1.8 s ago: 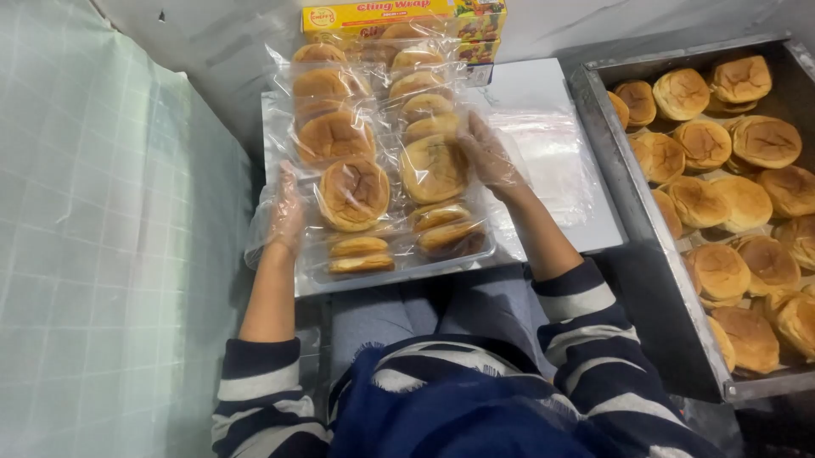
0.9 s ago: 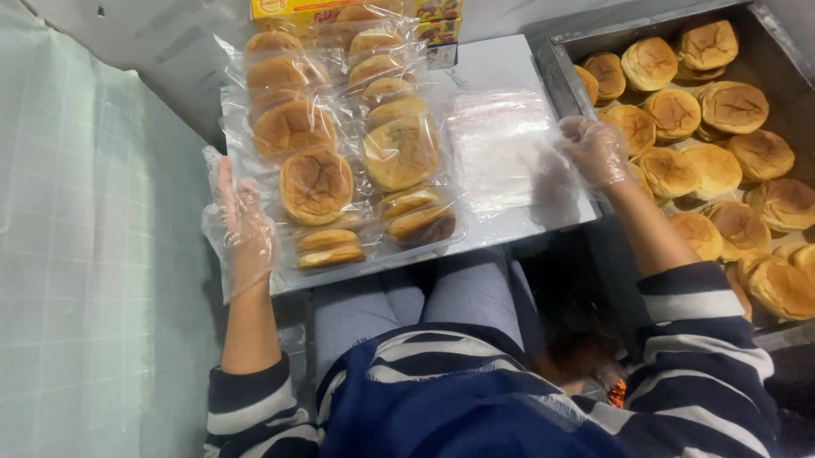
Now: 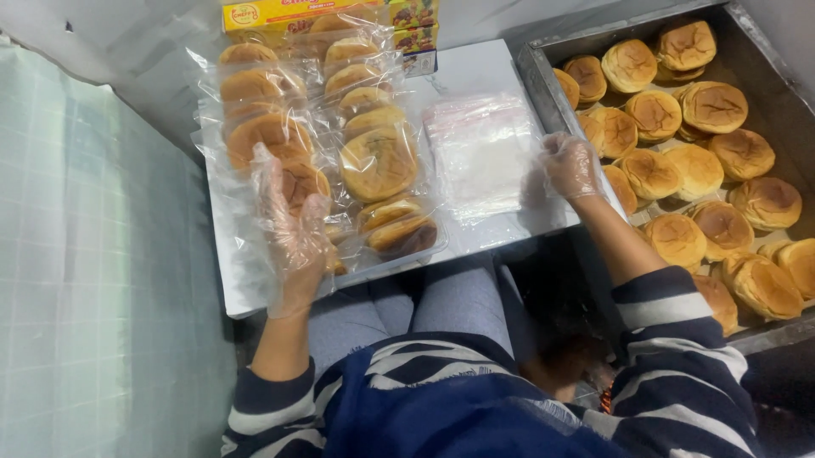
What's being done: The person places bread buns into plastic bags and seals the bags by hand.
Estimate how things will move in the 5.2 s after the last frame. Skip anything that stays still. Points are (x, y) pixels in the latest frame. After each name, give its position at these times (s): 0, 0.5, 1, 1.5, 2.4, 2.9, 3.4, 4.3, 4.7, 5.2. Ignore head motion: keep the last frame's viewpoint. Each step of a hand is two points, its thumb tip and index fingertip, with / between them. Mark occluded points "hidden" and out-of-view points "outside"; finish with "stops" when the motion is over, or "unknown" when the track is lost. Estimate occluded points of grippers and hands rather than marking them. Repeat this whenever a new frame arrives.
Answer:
clear plastic zip bag: (486, 153) (531, 101) (493, 148) (497, 168) (495, 176) (496, 180) (498, 173) (491, 162) (488, 184) (487, 189)
left hand: (324, 186)/(271, 150) (394, 181)/(366, 140) (471, 159)/(437, 123) (453, 178)/(467, 159) (446, 184)/(460, 167) (435, 188)/(451, 168) (436, 187)/(448, 168) (362, 182)/(419, 140) (441, 174)/(457, 148) (432, 173)/(456, 152)
right hand: (540, 155)/(542, 145) (554, 138)/(557, 136) (501, 182)/(507, 167) (536, 140)/(536, 129) (539, 154)/(537, 156) (532, 164)/(538, 157) (534, 160)/(530, 156) (538, 159)/(544, 148) (522, 169)/(523, 166) (528, 167)/(517, 169)

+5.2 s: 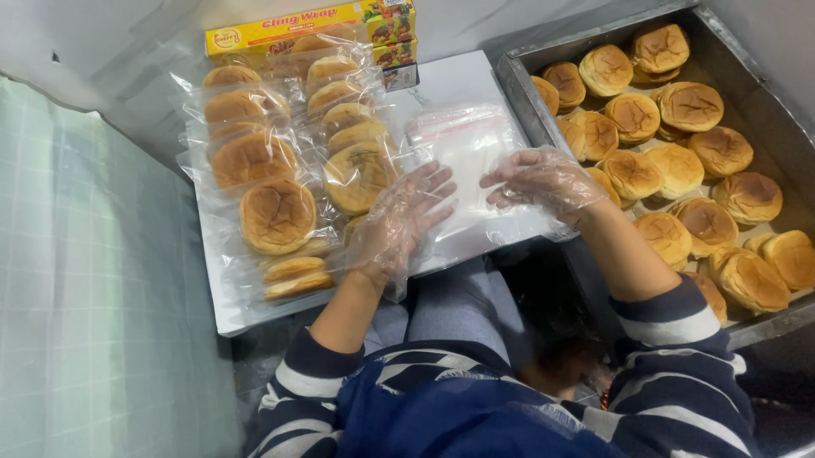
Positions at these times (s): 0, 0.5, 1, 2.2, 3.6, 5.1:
clear plastic zip bag: (458, 197) (460, 197) (462, 199) (477, 235) (466, 222) (459, 219)
left hand: (410, 183)/(435, 161) (406, 194)/(421, 163) (391, 169)/(420, 148) (424, 184)/(452, 167) (380, 165)/(399, 168) (383, 164)/(403, 166)
right hand: (504, 173)/(494, 175) (501, 194)/(482, 177) (536, 150)/(485, 152) (493, 184)/(436, 207) (580, 144)/(578, 136) (597, 127)/(618, 123)

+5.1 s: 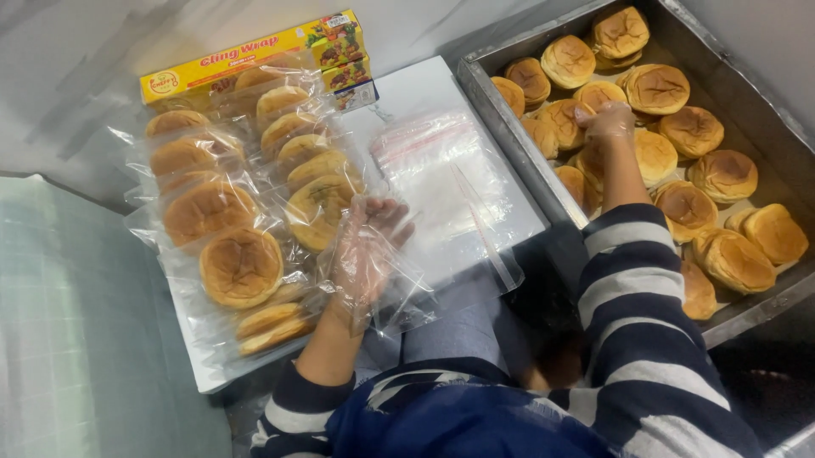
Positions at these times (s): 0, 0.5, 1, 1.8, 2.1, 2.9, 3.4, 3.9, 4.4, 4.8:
clear plastic zip bag: (443, 251) (446, 246) (446, 238) (436, 233) (437, 229) (437, 234) (436, 243) (438, 238) (433, 241) (433, 231)
round golden bread bun: (568, 61) (568, 61) (568, 61) (568, 61) (571, 59) (623, 66) (628, 131) (626, 142) (638, 133) (593, 122)
right hand: (574, 123)/(594, 117) (586, 132)/(589, 132) (589, 128)/(586, 122) (575, 58)/(593, 58) (574, 87)/(581, 70) (633, 46)/(652, 74) (640, 124)/(642, 131) (640, 124)/(649, 125) (639, 143)/(650, 121) (620, 122)/(615, 116)

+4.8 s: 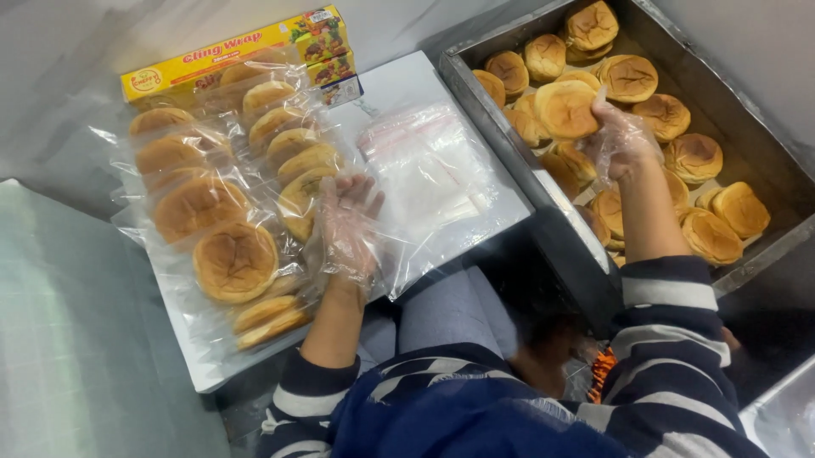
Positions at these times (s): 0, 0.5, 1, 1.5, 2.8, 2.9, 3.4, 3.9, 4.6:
clear plastic zip bag: (418, 216) (431, 197) (440, 182) (421, 177) (373, 228) (369, 228) (355, 208) (341, 210) (342, 209)
round golden bread bun: (567, 109) (466, 164) (443, 176) (410, 180) (370, 241) (366, 241) (355, 216) (346, 218) (347, 217)
left hand: (323, 186)/(345, 185) (336, 173)/(357, 164) (397, 188)/(417, 180) (394, 190)/(397, 185) (318, 207)/(335, 195) (313, 208)/(331, 196) (291, 199)/(307, 190) (274, 198)/(256, 203) (282, 210)/(275, 219)
right hand: (591, 105)/(586, 100) (496, 150)/(486, 130) (474, 175)/(468, 151) (483, 136)/(464, 150) (419, 186)/(428, 187) (419, 182)/(428, 182) (409, 168)/(420, 166) (397, 178)/(408, 181) (395, 178)/(385, 164)

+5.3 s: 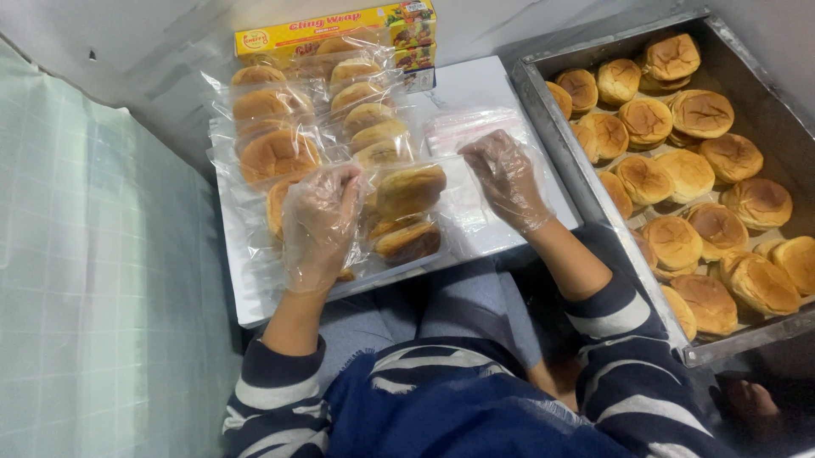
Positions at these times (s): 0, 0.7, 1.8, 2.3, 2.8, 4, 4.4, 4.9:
clear plastic zip bag: (407, 187) (399, 186) (391, 194) stops
round golden bread bun: (409, 190) (403, 186) (393, 198) stops
left hand: (359, 177)/(359, 173) (345, 170)/(346, 171) (252, 227)/(230, 211) (252, 226)/(235, 210) (254, 227)/(237, 212) (246, 227)/(234, 210) stops
right hand: (469, 151)/(465, 151) (436, 153)/(434, 158) (416, 162)/(418, 164) (416, 156)/(419, 155) (424, 151)/(422, 149) (415, 155)/(417, 155) (425, 148)/(428, 151) (673, 104)/(637, 131)

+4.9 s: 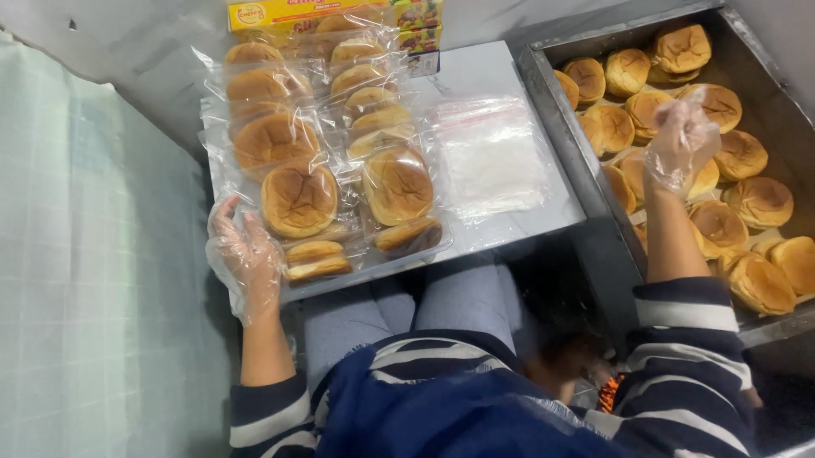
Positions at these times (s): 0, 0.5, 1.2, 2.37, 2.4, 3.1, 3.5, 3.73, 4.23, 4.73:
clear plastic zip bag: (490, 155) (490, 155) (490, 155) (490, 155) (490, 155) (493, 139) (501, 133) (511, 134) (599, 86) (549, 126)
left hand: (244, 215)/(235, 199) (243, 212)/(233, 195) (236, 214)/(220, 192) (506, 209)/(477, 169) (505, 208)/(476, 168) (510, 207)/(471, 165) (483, 196)/(471, 167) (487, 197)/(472, 168) (496, 193)/(458, 162) (493, 202)/(452, 167)
right hand: (693, 98)/(652, 126) (548, 150)/(552, 148) (550, 154)/(552, 152) (544, 158)/(543, 144) (546, 158)/(544, 145) (542, 135)/(545, 133) (559, 129)/(548, 132) (578, 118)/(578, 114) (623, 95)/(629, 84) (554, 149)/(580, 125)

